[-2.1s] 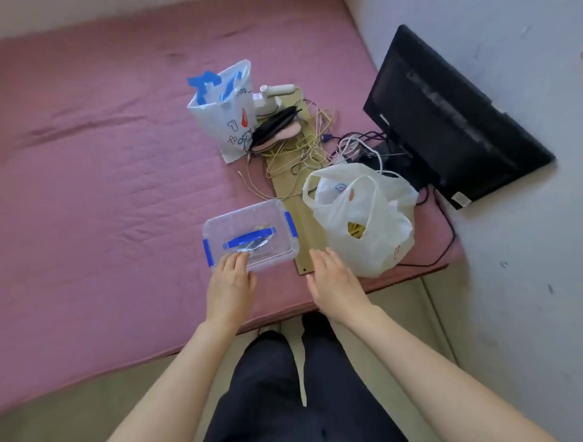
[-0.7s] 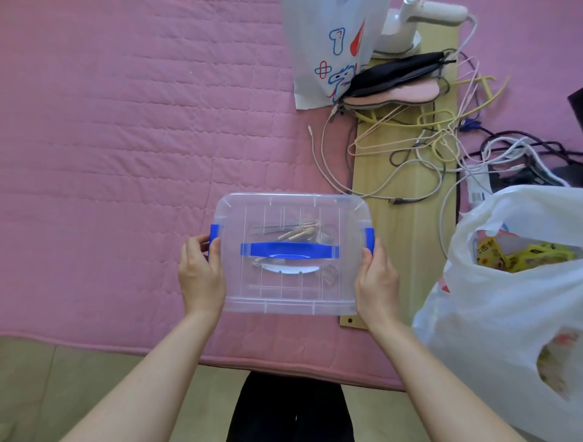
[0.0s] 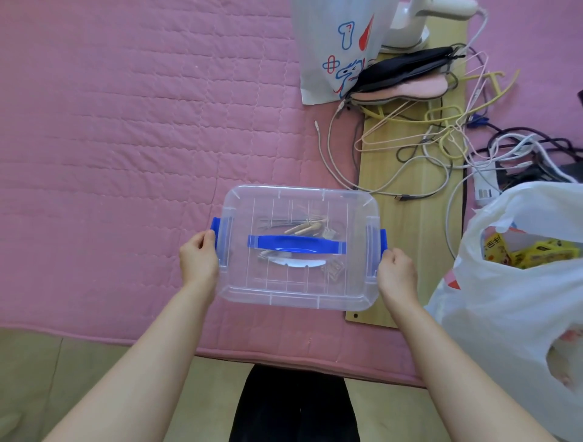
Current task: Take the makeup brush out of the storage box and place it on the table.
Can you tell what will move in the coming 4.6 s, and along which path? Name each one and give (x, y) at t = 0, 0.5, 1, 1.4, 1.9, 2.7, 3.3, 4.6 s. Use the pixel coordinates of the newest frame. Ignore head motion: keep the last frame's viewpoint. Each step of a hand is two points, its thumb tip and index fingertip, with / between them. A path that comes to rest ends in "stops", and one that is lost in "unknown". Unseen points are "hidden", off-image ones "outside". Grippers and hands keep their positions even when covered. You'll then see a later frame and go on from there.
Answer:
clear plastic lid with blue handle: (298, 245) (298, 245) (300, 244) (306, 190) (309, 124) (306, 155) stops
left hand: (210, 239)/(217, 252) (273, 252)/(277, 225) (286, 250)/(292, 230) (290, 194)/(294, 178) (293, 126)/(298, 115) (288, 148)/(297, 133) (264, 186)/(271, 175) (282, 234)/(286, 224)
right hand: (392, 254)/(379, 262) (330, 259)/(329, 227) (315, 258)/(316, 237) (322, 204)/(322, 184) (319, 129)/(320, 114) (324, 153)/(321, 138) (319, 208)/(320, 186) (328, 246)/(321, 233)

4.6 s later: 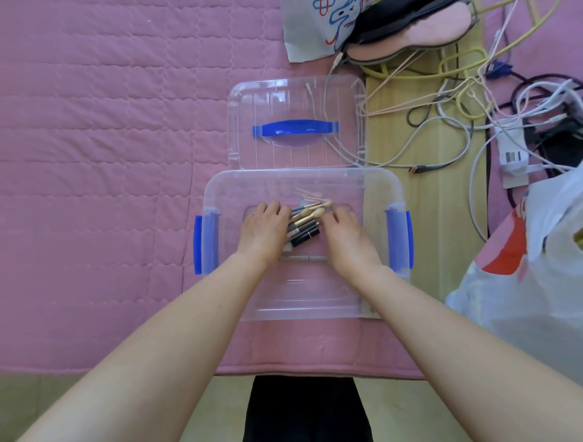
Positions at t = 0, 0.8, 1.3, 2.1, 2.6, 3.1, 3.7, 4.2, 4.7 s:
bunch of makeup brush, silver pencil and clear compact: (301, 237) (301, 237) (293, 245) (302, 258) (303, 268) (320, 264) (314, 272) (311, 269) (305, 267)
bunch of white pencil, black tube and small clear case: (306, 236) (306, 236) (306, 236) (306, 236) (310, 248) (310, 229) (306, 238) (303, 230) (312, 226)
left hand: (279, 225)/(283, 213) (271, 225)/(277, 220) (276, 228)/(273, 226) (296, 262)/(292, 261) (291, 264)/(289, 263) (310, 274)/(306, 266) (315, 276)/(332, 252) (299, 255)/(315, 252) (299, 269)/(297, 258)
right hand: (337, 236)/(326, 220) (329, 236)/(333, 211) (346, 286)/(349, 269) (340, 255)/(333, 236) (312, 247)/(308, 239) (325, 234)/(315, 224) (308, 242)/(305, 233) (309, 230)/(306, 224) (328, 225)/(322, 220)

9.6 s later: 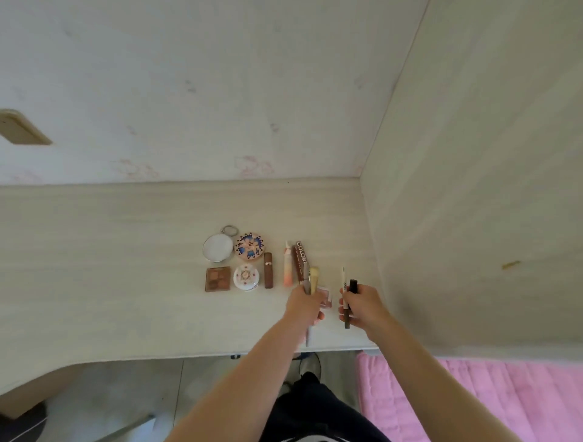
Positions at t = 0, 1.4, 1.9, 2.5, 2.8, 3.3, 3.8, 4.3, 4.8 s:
bunch of makeup brush, silver pencil and clear compact: (312, 293) (325, 255) (323, 257) (317, 257) (317, 257) (317, 257) (317, 257) hidden hidden
bunch of white pencil, black tube and small clear case: (348, 296) (350, 260) (350, 263) (345, 262) (345, 262) (345, 262) (345, 262) hidden hidden
left hand: (321, 295)/(323, 296) (317, 264)/(318, 253) (327, 277)/(326, 259) (319, 288)/(327, 268) (313, 301)/(326, 284) (339, 394)/(364, 381) outside outside unknown
right hand: (344, 295)/(339, 296) (351, 257)/(359, 259) (358, 277)/(360, 266) (359, 293)/(360, 277) (355, 316)/(367, 296) (384, 436)/(400, 416) outside unknown

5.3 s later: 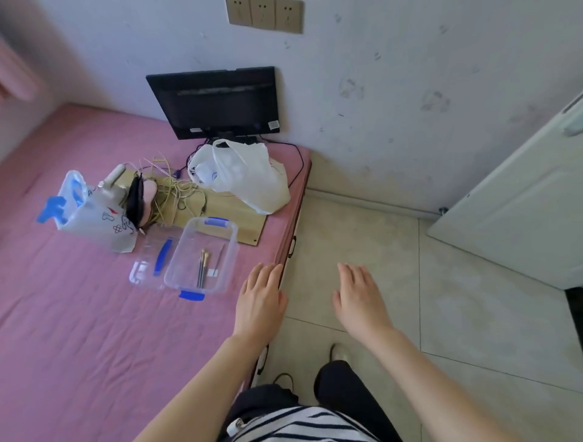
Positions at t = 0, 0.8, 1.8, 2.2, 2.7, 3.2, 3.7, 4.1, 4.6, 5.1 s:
pair of gray-handled makeup brushes: (200, 268) (200, 268) (200, 268) (200, 268) (202, 261) (203, 268) (205, 270) (203, 270) (218, 265) (207, 264)
bunch of gray-handled makeup brushes: (205, 271) (205, 271) (205, 271) (205, 271) (205, 271) (209, 267) (221, 268) (225, 264) (230, 258) (221, 252)
left hand: (278, 292)/(278, 269) (285, 269)/(271, 260) (199, 262)/(193, 261) (199, 273)/(196, 270) (201, 270)/(202, 271) (202, 279)/(200, 280) (202, 282)/(201, 281) (204, 277)/(201, 279) (228, 268)/(221, 269) (210, 267)/(212, 270)
right hand: (336, 287)/(343, 260) (304, 218)/(291, 201) (211, 230)/(199, 231) (215, 243)/(209, 248) (213, 255)/(211, 258) (211, 256)/(215, 260) (230, 255)/(226, 255) (219, 254)/(218, 256) (227, 250)/(227, 253) (220, 244)/(219, 247)

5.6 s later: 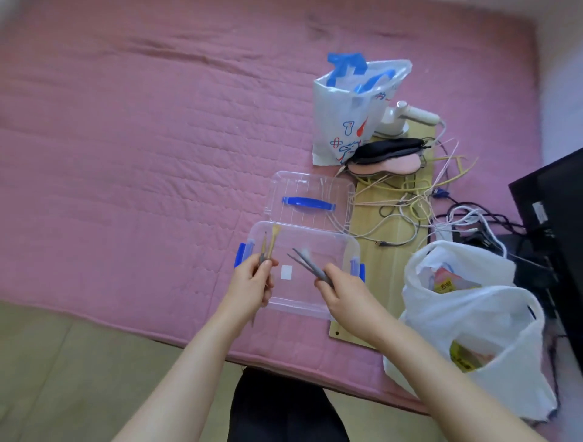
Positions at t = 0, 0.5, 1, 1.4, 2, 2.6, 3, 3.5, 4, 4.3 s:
pair of gray-handled makeup brushes: (264, 258) (113, 421) outside hidden outside hidden outside outside outside outside
bunch of gray-handled makeup brushes: (319, 272) (216, 374) outside outside outside outside outside outside outside outside
left hand: (266, 263)/(278, 266) (133, 419)/(157, 400) outside unknown
right hand: (318, 277)/(324, 287) (215, 393)/(192, 393) outside unknown

